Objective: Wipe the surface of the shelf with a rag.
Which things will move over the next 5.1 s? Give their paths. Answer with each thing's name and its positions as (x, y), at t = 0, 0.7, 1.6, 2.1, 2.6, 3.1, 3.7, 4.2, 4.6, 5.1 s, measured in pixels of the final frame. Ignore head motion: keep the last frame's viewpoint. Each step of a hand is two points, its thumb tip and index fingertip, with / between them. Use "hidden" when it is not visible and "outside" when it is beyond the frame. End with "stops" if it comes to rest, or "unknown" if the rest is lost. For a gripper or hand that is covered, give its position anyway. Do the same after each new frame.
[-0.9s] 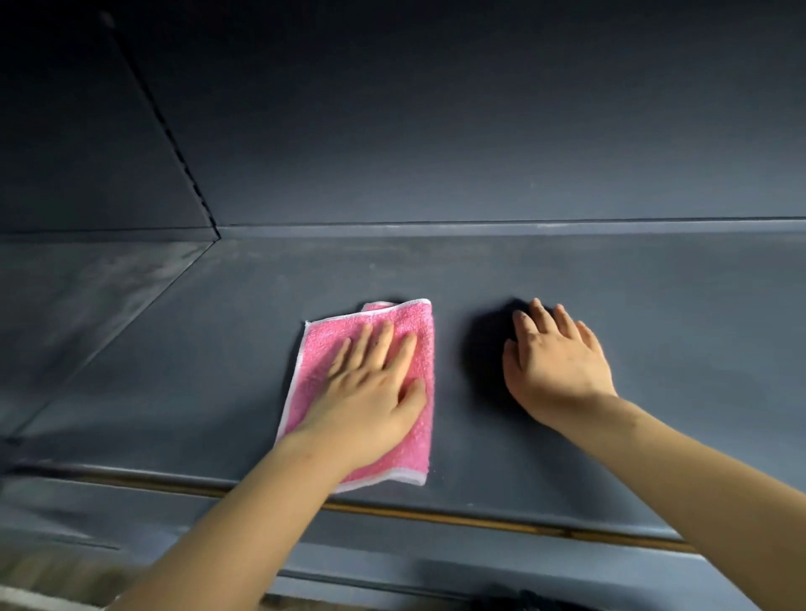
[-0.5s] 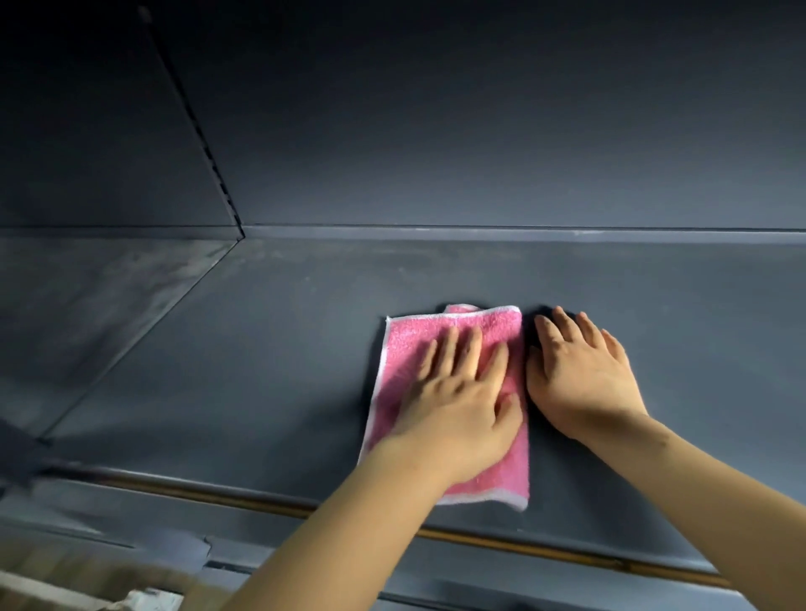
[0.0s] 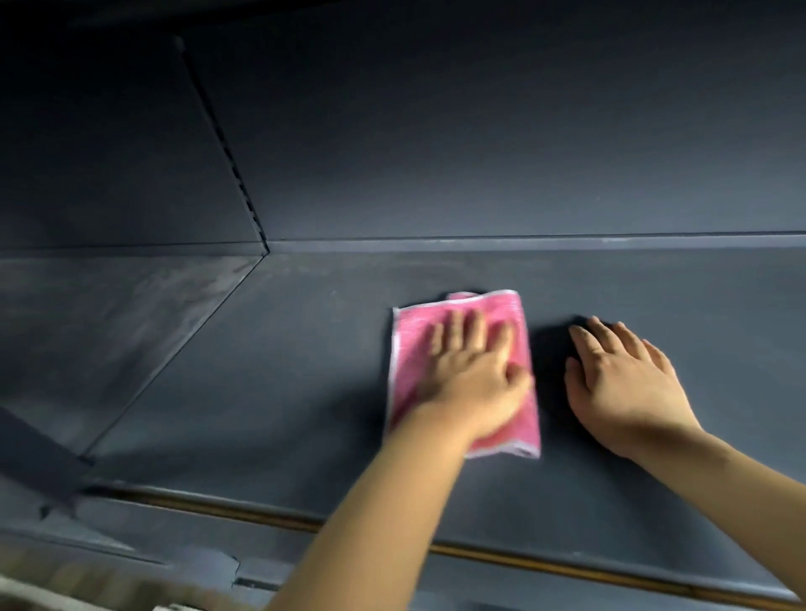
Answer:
pink rag with white trim: (462, 374) (468, 336) (404, 339) (272, 326) (248, 384) (190, 401) (222, 444) (443, 495) (403, 490) (208, 502)
left hand: (514, 357)/(505, 306) (519, 321)/(510, 280) (450, 326)/(452, 286) (310, 307)/(307, 278) (295, 355)/(289, 315) (239, 368)/(222, 330) (273, 404)/(253, 354) (511, 476)/(479, 384) (377, 545)/(462, 494) (183, 530)/(203, 462)
right hand: (568, 354)/(572, 322) (574, 348)/(569, 313) (472, 354)/(470, 321) (466, 350)/(471, 321) (427, 358)/(441, 325) (377, 370)/(395, 334) (381, 371)/(397, 338) (486, 408)/(436, 354) (487, 512)/(522, 523) outside/(242, 526)

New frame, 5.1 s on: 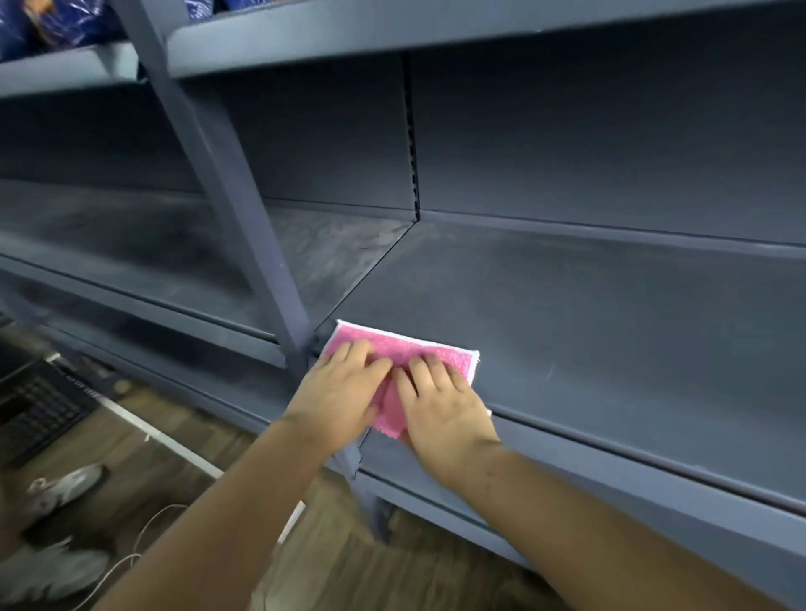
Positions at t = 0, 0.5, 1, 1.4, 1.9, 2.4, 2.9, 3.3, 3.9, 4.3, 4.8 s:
pink rag with white trim: (397, 379) (381, 364) (497, 404) (751, 485) outside outside hidden hidden hidden hidden hidden
left hand: (384, 391)/(396, 352) (343, 424)/(358, 367) (453, 455)/(474, 405) (676, 526)/(691, 465) outside outside unknown
right hand: (406, 473)/(412, 403) (391, 380)/(376, 333) (528, 422)/(512, 389) outside/(783, 467) outside outside unknown

